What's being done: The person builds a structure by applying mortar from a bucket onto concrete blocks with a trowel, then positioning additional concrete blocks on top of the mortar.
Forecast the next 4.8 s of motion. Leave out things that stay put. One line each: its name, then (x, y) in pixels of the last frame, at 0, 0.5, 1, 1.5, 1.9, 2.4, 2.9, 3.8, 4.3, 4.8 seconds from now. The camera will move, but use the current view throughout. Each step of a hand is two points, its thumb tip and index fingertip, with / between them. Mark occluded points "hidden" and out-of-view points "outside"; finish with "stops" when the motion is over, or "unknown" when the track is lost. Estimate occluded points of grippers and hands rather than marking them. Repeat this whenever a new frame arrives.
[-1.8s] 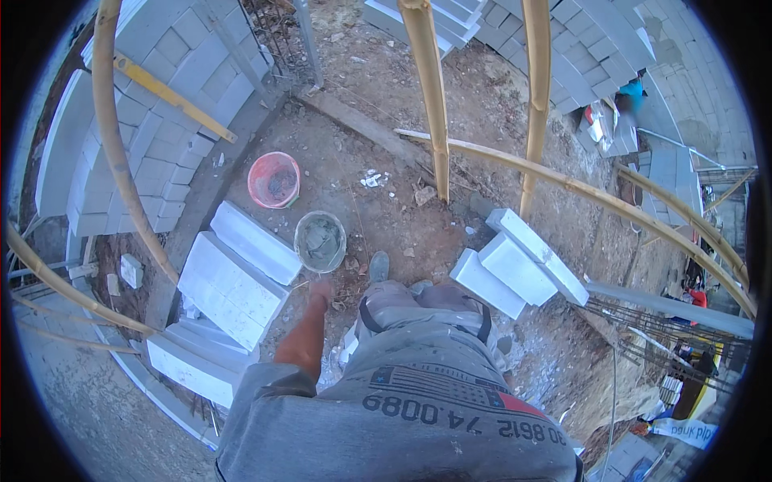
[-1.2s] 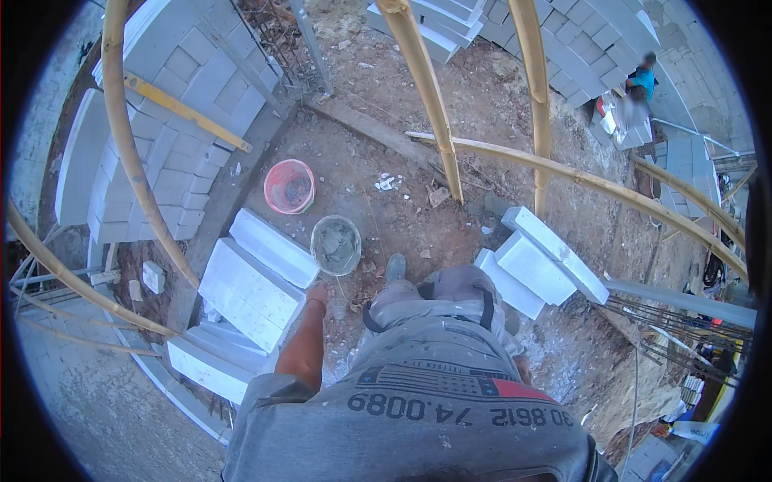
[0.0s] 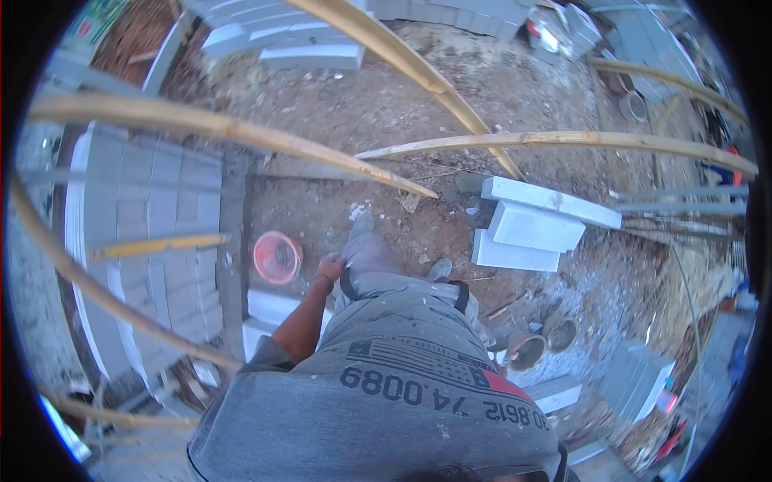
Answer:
small rounded trowel: hidden (449, 337) (402, 370) (354, 370) (356, 367) hidden hidden (403, 377) (397, 376) (407, 366)
left hand: (343, 258)/(342, 257) (273, 228)/(273, 228) (310, 200)/(309, 198) (302, 186)/(300, 185) (304, 188)/(302, 189) (326, 208)/(324, 212) (333, 217)/(332, 220) (306, 239)/(310, 240) (312, 232)/(312, 226) (298, 234)/(299, 231)
right hand: (489, 359)/(487, 367) (429, 350)/(432, 358) (378, 382)/(369, 393) (347, 365)/(341, 367) (352, 364)/(347, 366) (363, 380)/(355, 379) (359, 386)/(352, 388) (363, 395)/(375, 390) (360, 399)/(376, 396) (371, 385)/(381, 380)

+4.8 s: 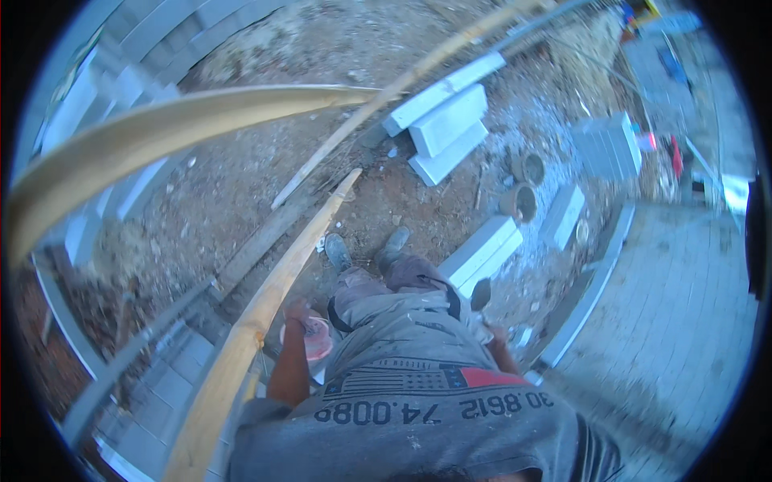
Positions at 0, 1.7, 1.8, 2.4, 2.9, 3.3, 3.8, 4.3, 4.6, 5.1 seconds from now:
small rounded trowel: (480, 299) (522, 201) (521, 202) (525, 208) (520, 237) (500, 249) stops
large square-bladed trowel: hidden (522, 210) (522, 210) (522, 210) (522, 210) (522, 210) (530, 211) (542, 172) (537, 172) (527, 177)
left hand: (309, 308)/(306, 304) (441, 271)/(411, 264) (440, 270)/(408, 263) (446, 269)/(408, 259) (438, 268)/(399, 258) (430, 271)/(390, 263) (436, 275)/(397, 267) (438, 284)/(399, 278) (439, 286)/(400, 283) (431, 287)/(391, 278)
right hand: (477, 336)/(477, 325) (527, 209)/(526, 211) (527, 211)/(525, 213) (531, 215)/(531, 217) (516, 241)/(514, 249) (500, 256)/(501, 265) (524, 222)/(525, 224) (542, 176)/(543, 177) (537, 182)/(537, 183) (529, 184)/(531, 189)

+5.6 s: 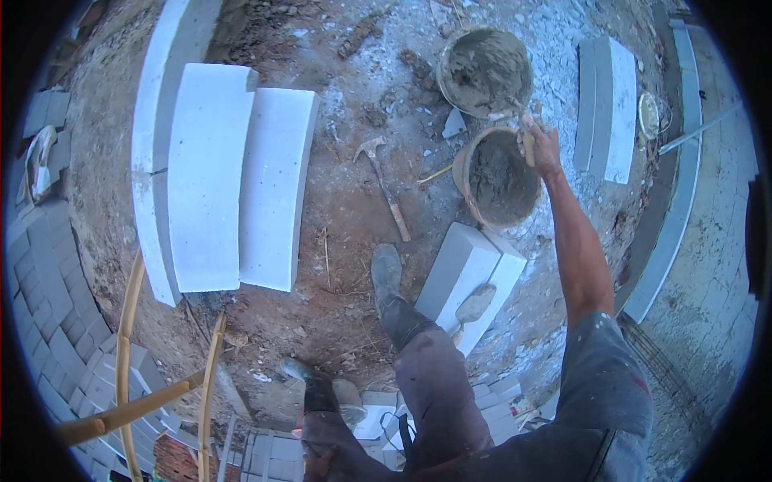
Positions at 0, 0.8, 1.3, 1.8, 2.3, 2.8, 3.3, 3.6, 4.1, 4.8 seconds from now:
large square-bladed trowel: (511, 99) (285, 338) (288, 395) (214, 308) (238, 320) (209, 286) (221, 271) (212, 274) (222, 273) (209, 263)
left hand: (332, 447)/(302, 442) (353, 409)/(340, 398) (362, 382)/(351, 369) (363, 378)/(355, 364) (374, 379)/(367, 363) (355, 385)/(353, 374) (354, 381)/(348, 365) (364, 379)/(358, 365) (348, 377)/(345, 364) (349, 377)/(346, 365)
right hand: (525, 113)/(521, 124) (325, 335)/(316, 314) (297, 374)/(294, 368) (233, 315)/(241, 301) (250, 319)/(253, 326) (210, 285)/(213, 292) (228, 271)/(229, 280) (217, 273)/(219, 282) (229, 272)/(228, 279) (216, 262)/(213, 275)

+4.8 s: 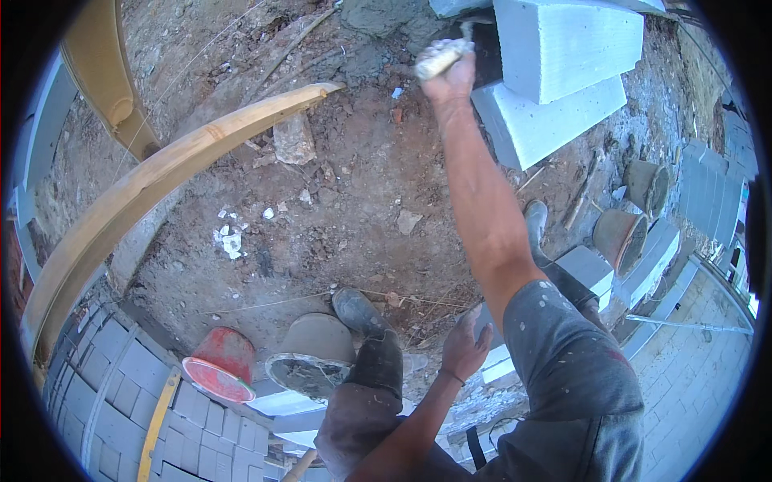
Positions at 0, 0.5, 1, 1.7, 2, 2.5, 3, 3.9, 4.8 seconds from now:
large square-bladed trowel: (464, 34) (436, 78) (355, 51) (374, 24) (355, 27) (445, 176) (626, 267) (630, 243) (603, 276)
grey mortar bucket with wire handle: (647, 187) (647, 187) (647, 187) (647, 187) (647, 187) (647, 187) (647, 187) (630, 188) (682, 216)
left hand: (489, 327)/(477, 309) (511, 326)/(500, 311) (520, 322)/(509, 305) (506, 307)/(498, 293) (504, 303)/(495, 292) (466, 293)/(464, 290) (433, 337)/(435, 328) (663, 177)/(655, 177) (717, 197)/(708, 205)
right hand: (472, 45)/(450, 45) (453, 119)/(456, 127) (393, 74)/(407, 87) (424, 79)/(443, 72) (417, 71)/(423, 62) (472, 219)/(468, 217) (630, 298)/(623, 303) (636, 256)/(632, 257) (604, 273)/(593, 268)

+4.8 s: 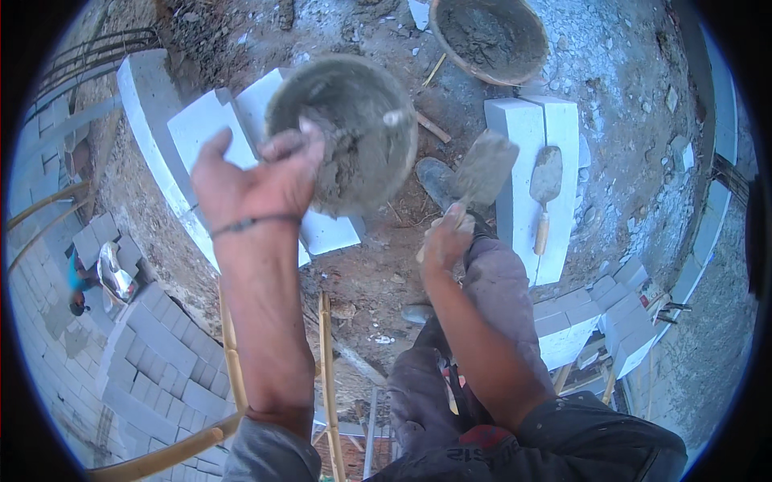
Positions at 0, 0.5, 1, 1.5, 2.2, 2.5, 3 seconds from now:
large square-bladed trowel: (481, 175) (510, 151) (414, 183) (391, 203) (412, 209) (416, 226) (421, 231)
grey mortar bucket with wire handle: (343, 135) (374, 227) (396, 229) (416, 198) (423, 189) stops
left hand: (243, 126)/(277, 130) (318, 283)/(338, 291) (403, 289)/(410, 295) (428, 273)/(415, 263) (440, 265)/(432, 252) (433, 270)/(427, 257) (440, 270)/(426, 256)
right hand: (454, 208)/(445, 215) (486, 196)/(475, 208) (441, 247)/(447, 244) (420, 215)/(427, 208) (439, 219)/(447, 213) (436, 236)/(449, 228) (439, 244)/(447, 237)

